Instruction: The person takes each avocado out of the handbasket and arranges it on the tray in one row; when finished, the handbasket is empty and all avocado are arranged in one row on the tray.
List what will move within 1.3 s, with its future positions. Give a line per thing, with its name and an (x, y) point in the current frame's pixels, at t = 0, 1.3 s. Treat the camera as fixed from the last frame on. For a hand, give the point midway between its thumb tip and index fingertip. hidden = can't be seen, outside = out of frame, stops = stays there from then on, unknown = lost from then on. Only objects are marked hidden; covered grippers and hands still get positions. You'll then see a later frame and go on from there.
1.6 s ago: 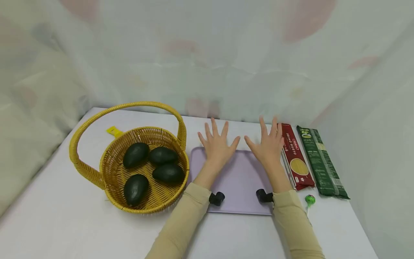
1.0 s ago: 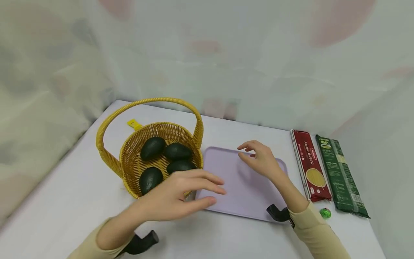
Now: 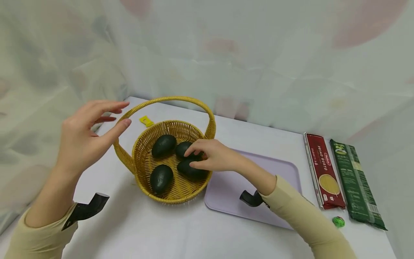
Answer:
right hand: (183, 162) (153, 170)

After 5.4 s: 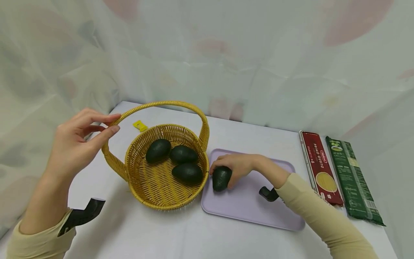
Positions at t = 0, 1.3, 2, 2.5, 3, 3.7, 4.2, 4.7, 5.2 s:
dark green avocado: (188, 173) (188, 173) (188, 173) (188, 173) (181, 176) (169, 191) (166, 191) stops
right hand: (215, 182) (212, 170) (188, 167) (177, 168) (175, 172) (165, 182) (161, 184) (163, 185) (164, 187)

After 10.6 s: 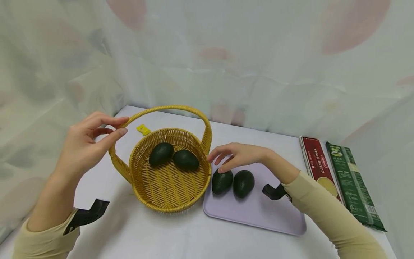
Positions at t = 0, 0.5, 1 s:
right hand: (209, 167) (180, 169) (158, 156)

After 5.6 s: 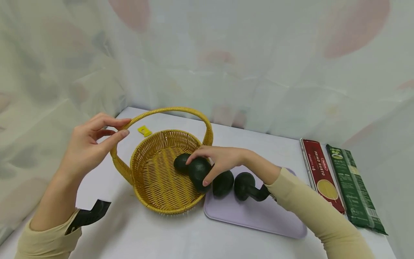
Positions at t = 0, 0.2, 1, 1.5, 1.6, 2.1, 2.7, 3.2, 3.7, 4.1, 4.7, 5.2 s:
dark green avocado: (201, 173) (210, 174) (244, 175) (261, 181) (264, 182) (271, 187) (268, 189) (267, 187) (267, 186) stops
right hand: (190, 174) (199, 174) (234, 175) (252, 178) (254, 179) (261, 183) (259, 185) (259, 183) (260, 180) (255, 169) (228, 159) (208, 159)

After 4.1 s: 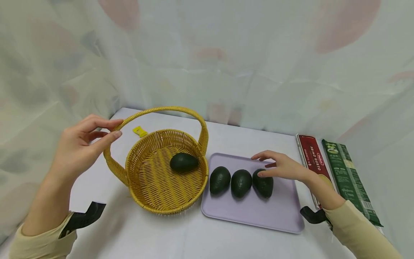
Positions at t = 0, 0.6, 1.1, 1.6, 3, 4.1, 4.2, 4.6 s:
dark green avocado: (184, 163) (184, 163) (184, 163) (184, 163) (181, 163) (174, 187) stops
right hand: (251, 167) (223, 157) (203, 158) (186, 164) (169, 163) (159, 189) (159, 190) (159, 193)

